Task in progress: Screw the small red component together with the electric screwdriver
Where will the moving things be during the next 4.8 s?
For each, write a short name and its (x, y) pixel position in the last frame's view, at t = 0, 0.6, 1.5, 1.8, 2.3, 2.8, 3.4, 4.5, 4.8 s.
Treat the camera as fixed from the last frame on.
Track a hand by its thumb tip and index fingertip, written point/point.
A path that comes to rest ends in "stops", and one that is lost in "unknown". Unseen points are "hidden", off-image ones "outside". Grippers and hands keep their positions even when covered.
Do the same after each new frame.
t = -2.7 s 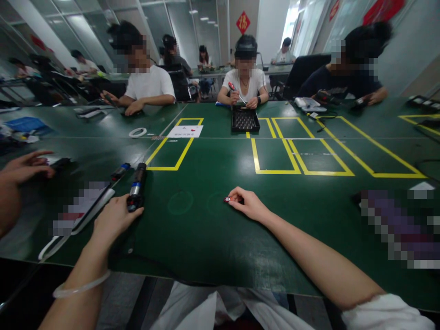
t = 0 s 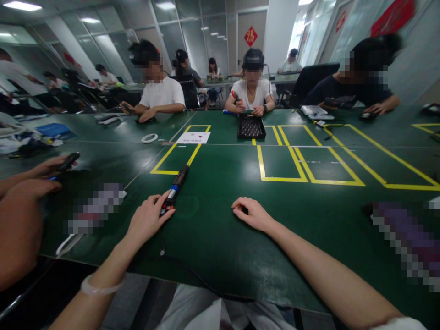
black and blue electric screwdriver: (175, 188) (167, 187) (151, 186) (151, 186) (151, 186) (151, 186) (151, 186) (149, 187) (155, 185)
right hand: (235, 211)/(233, 211) (235, 211)/(233, 212) (235, 211)/(232, 204) (234, 212)/(234, 209) (236, 205)/(237, 204) (237, 203)/(238, 208) (236, 206)/(236, 203) stops

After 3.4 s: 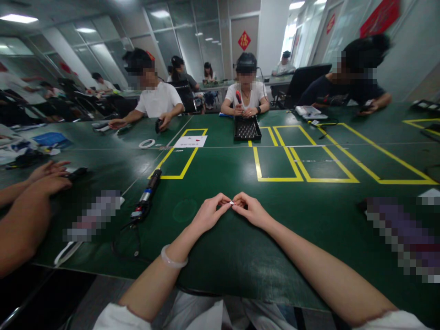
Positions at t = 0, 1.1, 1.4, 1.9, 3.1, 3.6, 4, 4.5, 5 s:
black and blue electric screwdriver: (148, 192) (147, 192) (153, 190) (197, 185) (231, 188) (221, 190) (172, 195) (142, 200) (141, 199)
left hand: (231, 204)/(232, 204) (147, 214)/(139, 201) (157, 210)/(147, 200) (198, 208)/(193, 193) (230, 213)/(226, 197) (215, 213)/(212, 198) (171, 216)/(163, 205) (144, 219)/(137, 212) (141, 213)/(138, 211)

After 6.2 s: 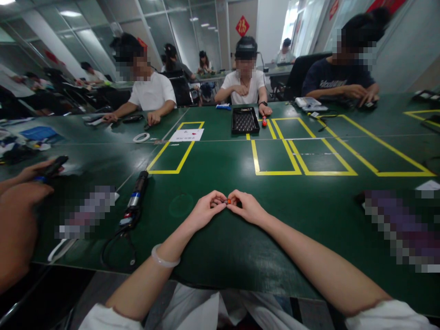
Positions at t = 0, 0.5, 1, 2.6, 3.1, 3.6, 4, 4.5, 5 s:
black and blue electric screwdriver: (136, 195) (136, 195) (136, 195) hidden (179, 188) (225, 183) stops

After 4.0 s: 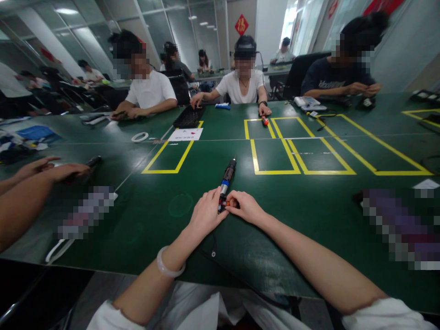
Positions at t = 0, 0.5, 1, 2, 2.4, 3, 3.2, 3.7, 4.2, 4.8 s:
black and blue electric screwdriver: (225, 183) (225, 184) (223, 183) hidden hidden (133, 193) stops

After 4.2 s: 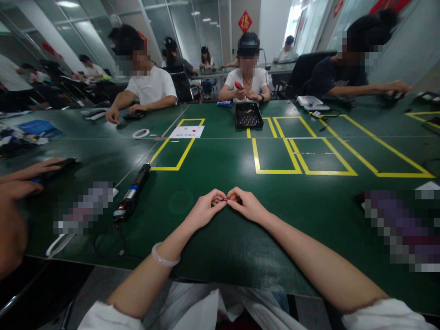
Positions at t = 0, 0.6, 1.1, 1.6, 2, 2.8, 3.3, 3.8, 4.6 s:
black and blue electric screwdriver: (134, 189) (134, 189) (134, 189) (134, 189) (134, 189) (134, 188) (188, 182) (228, 179) (230, 179)
left hand: (226, 203)/(227, 200) (227, 202)/(227, 200) (227, 203)/(228, 201) (226, 202)/(227, 199) (219, 196)/(220, 191) (139, 205)/(131, 201) (192, 205)/(185, 190) (230, 206)/(226, 184) (228, 200)/(224, 182)

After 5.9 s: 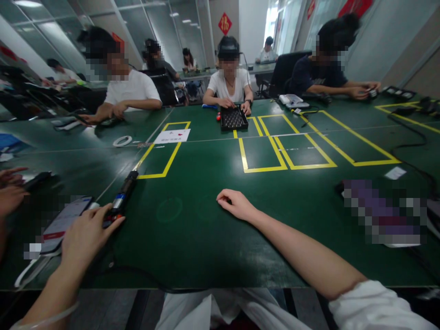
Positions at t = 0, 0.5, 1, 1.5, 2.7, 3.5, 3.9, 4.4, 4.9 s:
black and blue electric screwdriver: (143, 194) (121, 197) stops
right hand: (220, 202)/(218, 203) (219, 202)/(218, 204) (219, 203)/(216, 194) (217, 205)/(217, 201) (215, 199)/(215, 198) (216, 201)/(217, 194) (219, 201)/(218, 197) stops

